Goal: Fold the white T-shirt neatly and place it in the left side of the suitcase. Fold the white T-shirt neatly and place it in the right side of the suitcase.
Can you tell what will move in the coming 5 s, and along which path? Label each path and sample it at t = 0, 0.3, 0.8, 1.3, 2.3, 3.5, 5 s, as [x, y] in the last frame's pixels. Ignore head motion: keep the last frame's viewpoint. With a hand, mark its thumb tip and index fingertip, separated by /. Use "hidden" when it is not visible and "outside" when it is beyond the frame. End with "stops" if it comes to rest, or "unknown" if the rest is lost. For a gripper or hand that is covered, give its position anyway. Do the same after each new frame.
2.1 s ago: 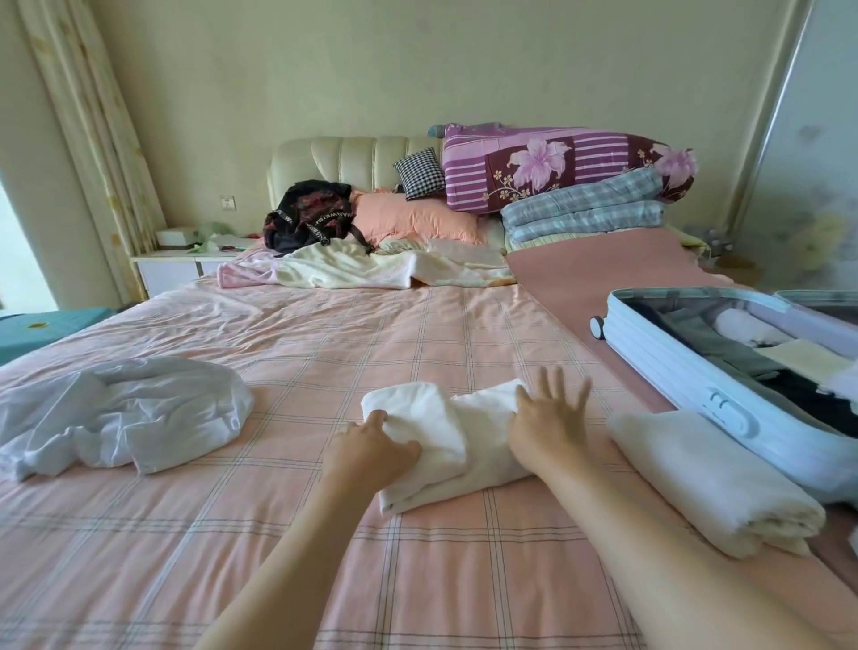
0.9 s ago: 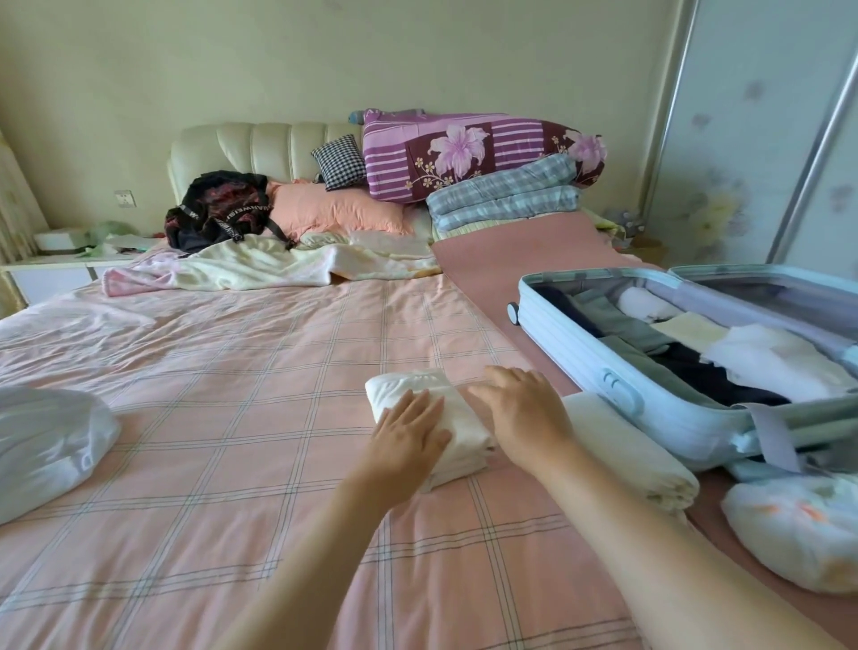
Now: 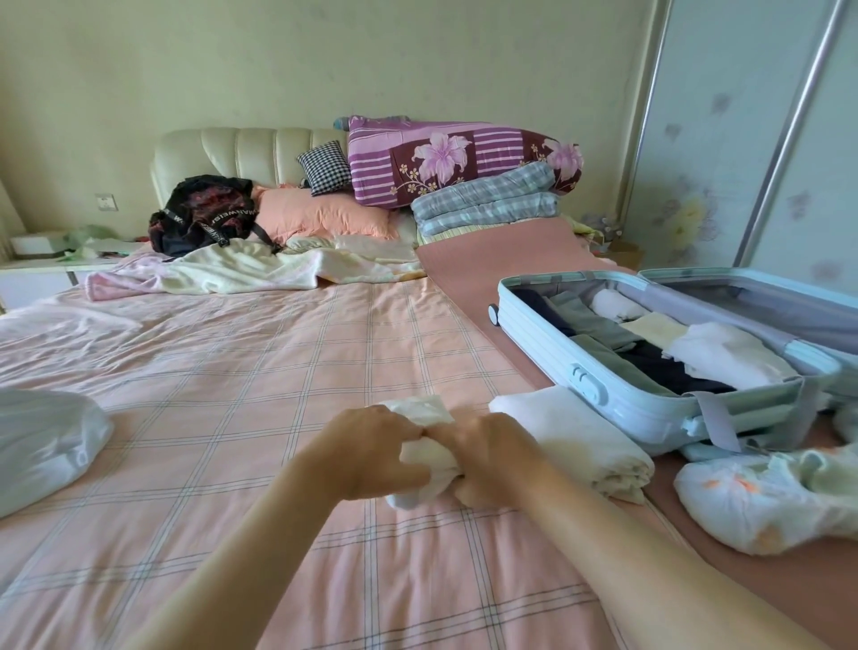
folded off-white T-shirt: [421, 456] [430, 473] [417, 473] [537, 390] [550, 425] hidden [557, 392]
white collared T-shirt with black logo: [44, 442] [44, 442] [44, 442] [44, 442] [44, 442] outside [114, 593]
left hand: [419, 464]/[417, 447] [413, 436]/[402, 423] [397, 444]/[384, 422] [524, 382]/[515, 353] [487, 384]/[486, 361] outside [168, 497]/[175, 406]
right hand: [446, 474]/[420, 434] [442, 460]/[427, 451] [455, 495]/[397, 439] [609, 405]/[559, 372] [508, 375]/[508, 363] [19, 462]/[14, 473] [225, 466]/[252, 475]

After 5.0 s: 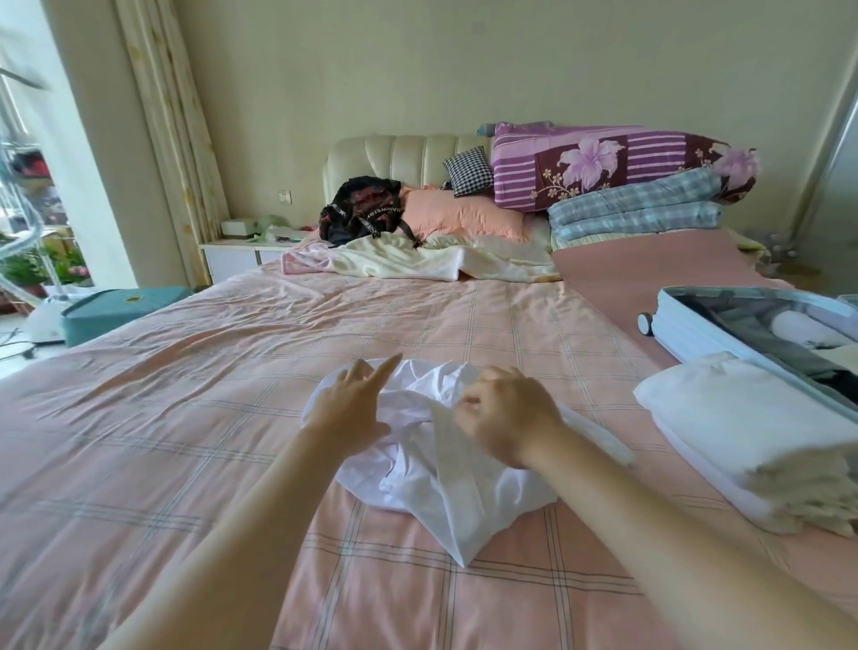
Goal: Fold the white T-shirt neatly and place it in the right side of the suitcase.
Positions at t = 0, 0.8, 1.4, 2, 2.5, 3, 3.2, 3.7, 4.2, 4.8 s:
white collared T-shirt with black logo: [442, 456] [448, 367] [439, 389] [464, 374] [446, 351] [444, 344] [469, 348] [476, 361] [469, 324] [482, 333]
left hand: [389, 422]/[399, 354] [427, 271]/[399, 228] [422, 396]/[428, 406] [419, 374]/[420, 375] [397, 334]/[408, 330] [389, 420]/[385, 406] [423, 382]/[415, 401] [376, 388]/[367, 381] [410, 319]/[436, 289] [452, 356]/[436, 366]
right hand: [453, 402]/[463, 416] [483, 291]/[503, 229] [490, 377]/[469, 340] [571, 320]/[551, 327] [495, 351]/[487, 339] [503, 364]/[503, 375] [539, 409]/[528, 400] [555, 375]/[548, 376] [502, 349]/[477, 315] [539, 380]/[545, 381]

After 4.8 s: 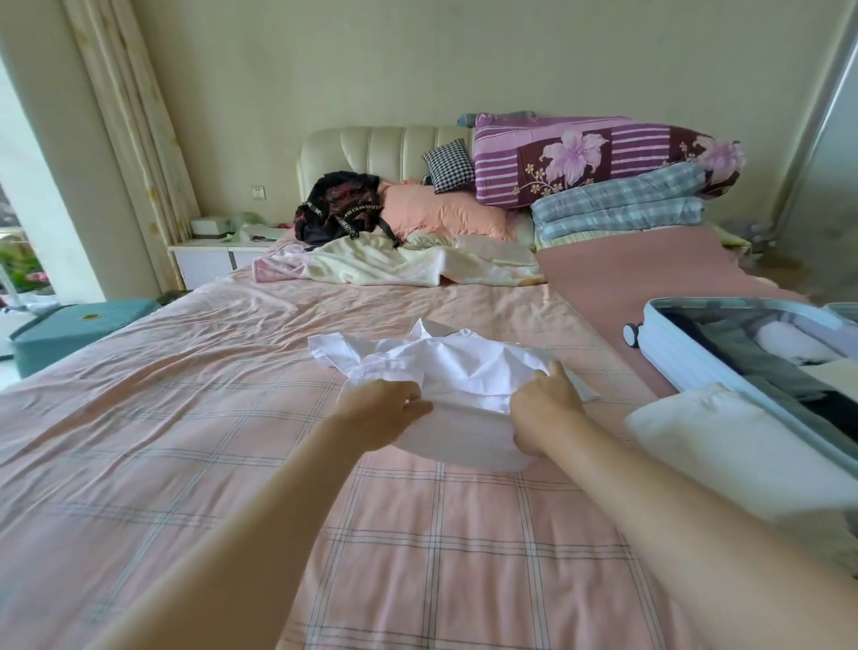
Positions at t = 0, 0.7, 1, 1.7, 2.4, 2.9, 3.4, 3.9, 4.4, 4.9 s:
white collared T-shirt with black logo: [456, 389] [461, 481] [464, 475] [469, 480] [463, 520] [452, 530] [446, 520] [480, 572] [495, 575] [494, 579]
left hand: [427, 399]/[410, 409] [414, 473]/[433, 474] [413, 453]/[428, 401] [398, 488]/[426, 444] [297, 542]/[319, 527] [323, 614]/[313, 568] [468, 645]/[473, 626] outside [504, 610]/[506, 628] outside
right hand: [522, 420]/[528, 420] [530, 510]/[500, 505] [564, 463]/[551, 443] [595, 479]/[582, 453] [524, 587]/[493, 552] [554, 563]/[556, 534] [611, 642]/[589, 593] [704, 647]/outside [777, 618]/[730, 593] outside

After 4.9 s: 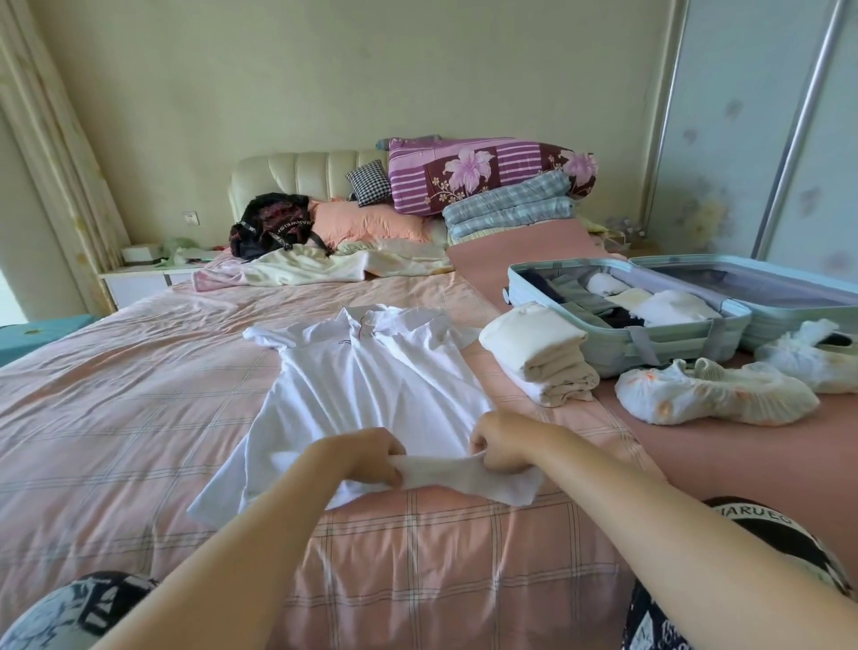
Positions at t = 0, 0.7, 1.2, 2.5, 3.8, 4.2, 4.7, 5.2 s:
white collared T-shirt with black logo: [369, 399] [374, 410] [373, 401] [392, 382] [350, 389] [354, 390] [356, 418] [329, 439]
left hand: [396, 483]/[398, 480] [322, 345]/[339, 347] [327, 340]/[336, 326] [398, 317]/[401, 310] [263, 357]/[264, 349] [246, 352]/[248, 351] [217, 420]/[216, 429] [248, 467]/[240, 467]
right hand: [493, 459]/[487, 465] [399, 329]/[387, 337] [402, 335]/[404, 327] [440, 314]/[431, 301] [292, 348]/[296, 335] [292, 360]/[294, 346] [287, 426]/[289, 407] [330, 458]/[315, 425]

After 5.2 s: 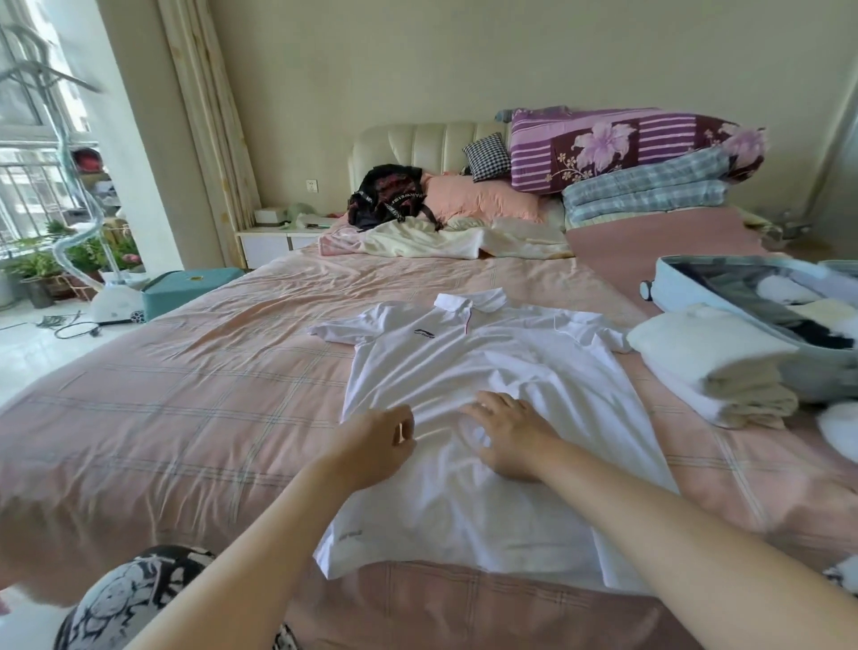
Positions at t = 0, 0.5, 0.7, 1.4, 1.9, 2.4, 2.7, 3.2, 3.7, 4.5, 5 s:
white collared T-shirt with black logo: [483, 422] [492, 434] [484, 432] [494, 349] [480, 329] [478, 327] [485, 362] [466, 378] [449, 390] [456, 354] [459, 346]
left hand: [410, 437]/[404, 436] [545, 598]/[542, 502] [534, 542]/[542, 502] [460, 319]/[463, 336] [492, 337]/[491, 320] [448, 344]/[461, 352] [429, 364]/[455, 385] [397, 323]/[396, 323] [384, 324]/[375, 323] [363, 320]/[336, 342] [304, 341]/[311, 356]
right hand: [479, 441]/[462, 404] [640, 583]/[605, 500] [670, 580]/[596, 494] [591, 320]/[587, 325] [537, 330]/[535, 309] [561, 358]/[537, 352] [555, 372]/[538, 383] [501, 338]/[481, 314] [476, 313]/[480, 305] [406, 346]/[402, 351] [371, 359]/[372, 362]

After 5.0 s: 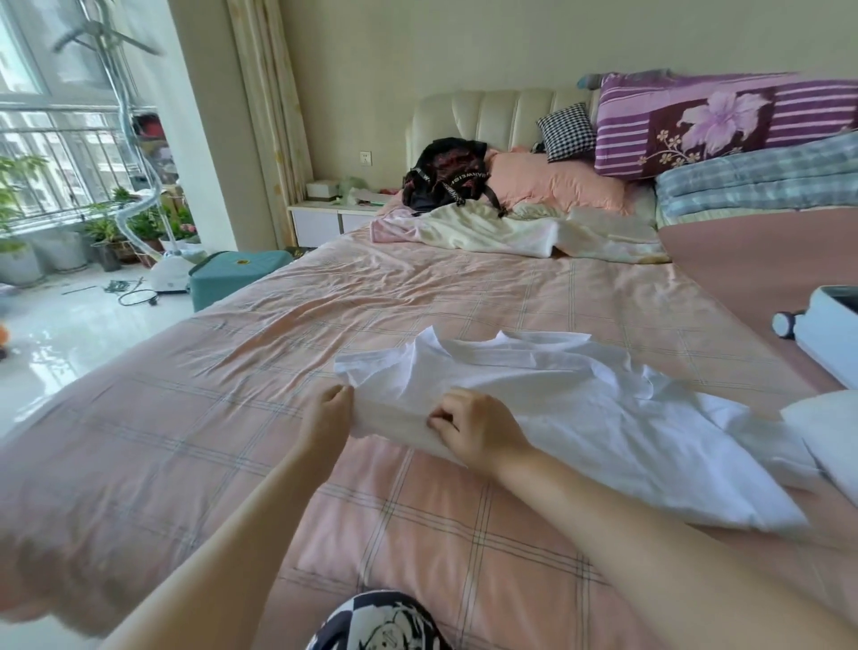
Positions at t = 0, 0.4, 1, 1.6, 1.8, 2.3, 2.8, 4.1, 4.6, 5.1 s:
white collared T-shirt with black logo: [550, 415] [540, 423] [552, 429] [534, 434] [542, 433] [556, 439] [537, 441] [511, 425] [486, 425] [484, 423]
left hand: [349, 386]/[357, 409] [448, 417]/[456, 389] [632, 468]/[611, 489] [591, 397]/[619, 385] [576, 377]/[601, 365] [573, 377]/[575, 384] [470, 347]/[489, 318] [532, 347]/[516, 369] [465, 368]/[486, 348] [529, 408]/[511, 393]
right hand: [431, 419]/[432, 421] [558, 435]/[539, 428] [813, 508]/[799, 502] [716, 411]/[684, 377] [680, 398]/[661, 391] [613, 393]/[601, 379] [601, 379]/[577, 359] [562, 330]/[549, 329] [564, 381]/[568, 351] [517, 390]/[520, 380]

